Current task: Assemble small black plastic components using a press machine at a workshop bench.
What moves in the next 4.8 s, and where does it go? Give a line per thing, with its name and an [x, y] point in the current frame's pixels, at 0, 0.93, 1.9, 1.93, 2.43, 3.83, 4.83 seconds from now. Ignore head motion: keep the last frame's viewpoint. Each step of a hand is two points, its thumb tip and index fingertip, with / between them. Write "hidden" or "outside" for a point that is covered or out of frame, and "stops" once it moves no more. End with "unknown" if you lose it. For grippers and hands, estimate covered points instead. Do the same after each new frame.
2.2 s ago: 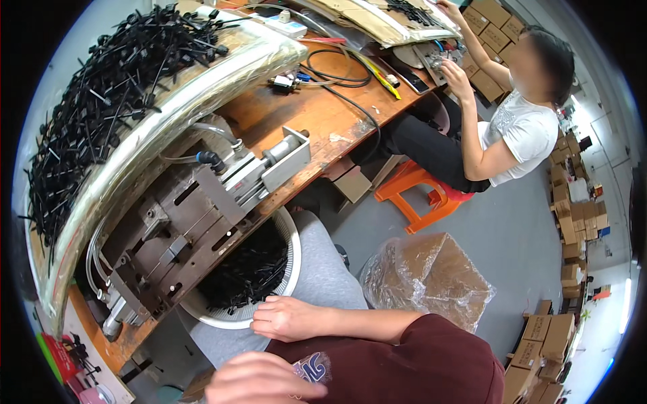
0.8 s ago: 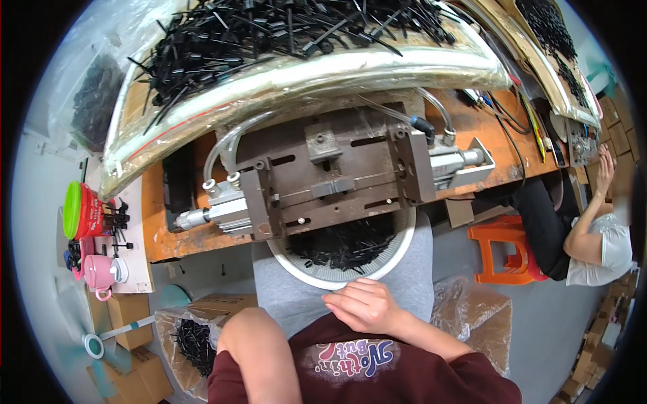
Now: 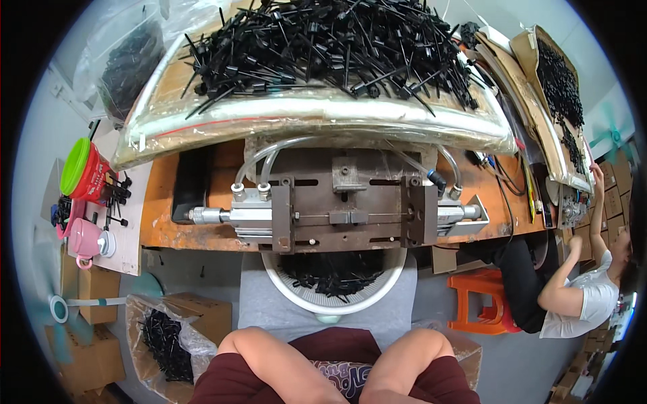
black plastic wand with cap: hidden hidden [439, 248] [438, 249] [414, 253] [342, 224] hidden
left hand: outside [347, 364]/[346, 346] [351, 272]/[353, 255] [351, 269]/[353, 253] [349, 263]/[353, 248] [335, 315]/[330, 298] [335, 319]/[335, 305]
right hand: [295, 347]/[280, 346] [410, 68]/[407, 59] [450, 249]/[415, 227] [467, 253]/[419, 225] [385, 292]/[405, 263] [366, 186]/[376, 163] [400, 29]/[410, 33]

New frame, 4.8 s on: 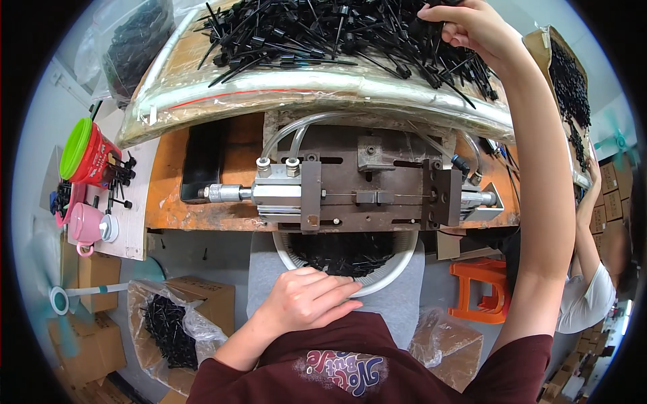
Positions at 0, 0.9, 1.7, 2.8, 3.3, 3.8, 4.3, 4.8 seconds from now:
bunch of black plastic wands: [437, 22] [439, 252] [468, 250] [437, 261] [476, 236] [471, 254] [432, 260] [447, 257]
black plastic wand with cap: hidden hidden [375, 193] [374, 224] hidden hidden hidden hidden
black plastic wand with cap: hidden hidden hidden hidden [399, 274] [374, 191] [374, 208] hidden
left hand: [354, 302]/[355, 287] [406, 254]/[407, 209] [374, 247]/[375, 230] [398, 305]/[412, 275] [384, 315]/[393, 289] [374, 244]/[376, 229] [398, 281]/[403, 256] [370, 253]/[380, 234]
right hand: [428, 16]/[437, 21] [406, 251]/[431, 233] [461, 253]/[465, 240] [427, 273]/[424, 265] [479, 236]/[478, 223] [456, 252]/[474, 247] [415, 266]/[423, 242] [440, 245]/[447, 234]

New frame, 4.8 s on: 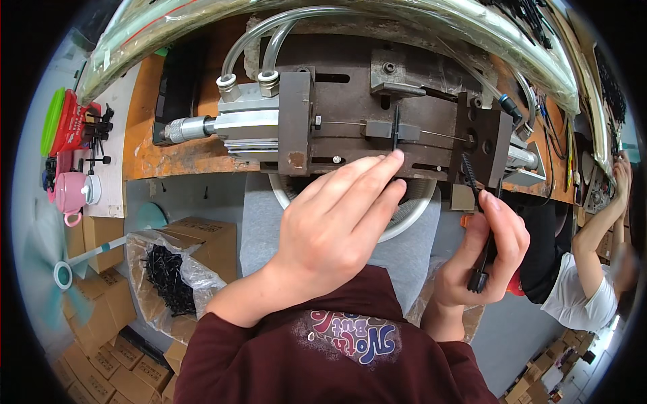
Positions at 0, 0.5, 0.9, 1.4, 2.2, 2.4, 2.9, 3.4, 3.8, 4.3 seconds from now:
bunch of black plastic wands: [483, 230] [492, 235] [479, 222] [428, 206] hidden hidden hidden hidden hidden hidden
black plastic wand with cap: [395, 139] [396, 124] [413, 162] [376, 286] [401, 239] [400, 238] [323, 247] [333, 198] [315, 216] [349, 260]
black plastic wand with cap: hidden hidden hidden hidden [526, 208] [488, 194] [395, 135] [395, 144] [391, 203] [393, 223]
left hand: [382, 207]/[398, 183] [381, 195]/[389, 176] [394, 217]/[402, 194] [409, 286]/[421, 239] [379, 193]/[388, 174] [378, 192]/[387, 174] [373, 275]/[358, 216] [328, 212]/[363, 222] [354, 244]/[363, 213] [371, 263]/[370, 254]
right hand: [475, 210]/[490, 200] [480, 221]/[514, 225] [468, 213]/[484, 199] [410, 199]/[429, 171] [496, 246]/[532, 214] [452, 228]/[488, 209] [401, 201]/[400, 183] [400, 192]/[401, 177] [373, 272]/[390, 247] [408, 224]/[401, 196]

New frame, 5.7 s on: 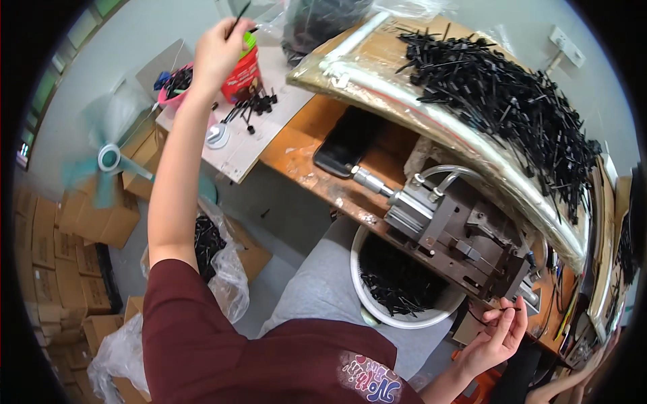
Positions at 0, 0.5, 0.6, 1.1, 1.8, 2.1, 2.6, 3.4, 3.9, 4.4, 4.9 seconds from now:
black plastic wand with cap: [238, 20] [239, 124] [245, 123] [395, 293] [401, 306] [401, 306] [403, 302] [407, 303] [396, 322] [456, 306] [462, 299]
black plastic wand with cap: [502, 309] [489, 303] [489, 306] [442, 287] [446, 297] [447, 299] [446, 298] [444, 299] [458, 295] [469, 245] [465, 252]
left hand: [250, 21]/[247, 22] [250, 125]/[245, 121] [250, 124]/[247, 119] [407, 293]/[410, 300] [415, 309]/[420, 312] [415, 307]/[416, 314] [417, 309]/[421, 311] [421, 305]/[416, 317] [424, 323]/[445, 301] [439, 284]/[451, 272] [439, 300]/[461, 281]
right hand: [513, 312]/[516, 298] [498, 307]/[506, 292] [496, 310]/[504, 296] [456, 285]/[450, 277] [461, 292]/[452, 287] [458, 296]/[451, 290] [453, 297]/[448, 291] [450, 298]/[447, 291] [480, 292]/[478, 277] [483, 313]/[483, 301] [478, 303]/[478, 296]

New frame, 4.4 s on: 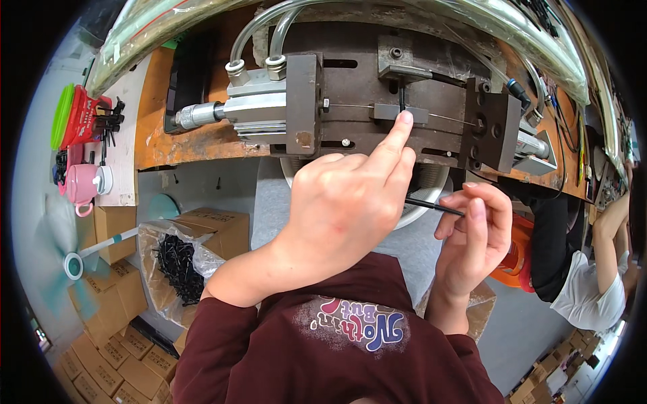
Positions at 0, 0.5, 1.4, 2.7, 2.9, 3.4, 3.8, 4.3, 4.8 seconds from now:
black plastic wand with cap: [430, 205] [431, 195] [481, 274] [483, 185] [479, 186] [439, 209] [392, 232] [418, 226] [416, 230]
black plastic wand with cap: [402, 105] [400, 118] hidden hidden hidden hidden hidden hidden hidden
black plastic wand with cap: hidden hidden hidden [107, 130] [111, 127] [141, 177] [387, 237] hidden hidden
left hand: [390, 179]/[397, 156] [396, 207]/[416, 168] [395, 323]/[423, 308] [112, 125]/[102, 128] [114, 122]/[106, 126] [122, 162]/[116, 149] [375, 300]/[384, 259] [370, 285]/[384, 266] [368, 286]/[379, 268]
right hand: [477, 203]/[471, 182] [460, 193]/[457, 179] [561, 226]/[532, 230] [501, 189]/[492, 170] [495, 192]/[487, 171] [445, 193]/[439, 174] [434, 187]/[409, 190] [454, 187]/[428, 193] [450, 200]/[424, 203]

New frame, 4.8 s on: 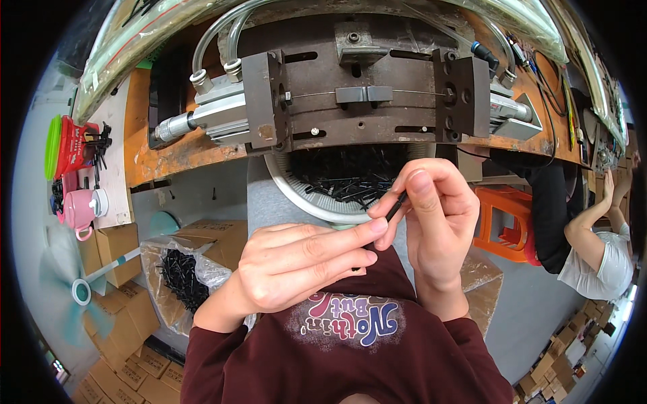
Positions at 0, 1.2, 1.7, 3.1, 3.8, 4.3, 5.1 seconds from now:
black plastic wand with cap: [394, 209] [403, 207] [405, 207] [372, 107] [367, 91] [373, 121] hidden
left hand: [356, 273]/[362, 252] [361, 270]/[371, 251] [364, 270]/[373, 251] [367, 182]/[370, 157] [365, 160]/[367, 141] [405, 364]/[456, 315] outside
right hand: [424, 173]/[399, 181] [435, 169]/[412, 167] [437, 167]/[411, 167] [424, 180]/[412, 167] [415, 189]/[404, 181] [413, 199]/[403, 191] [389, 227]/[379, 218]

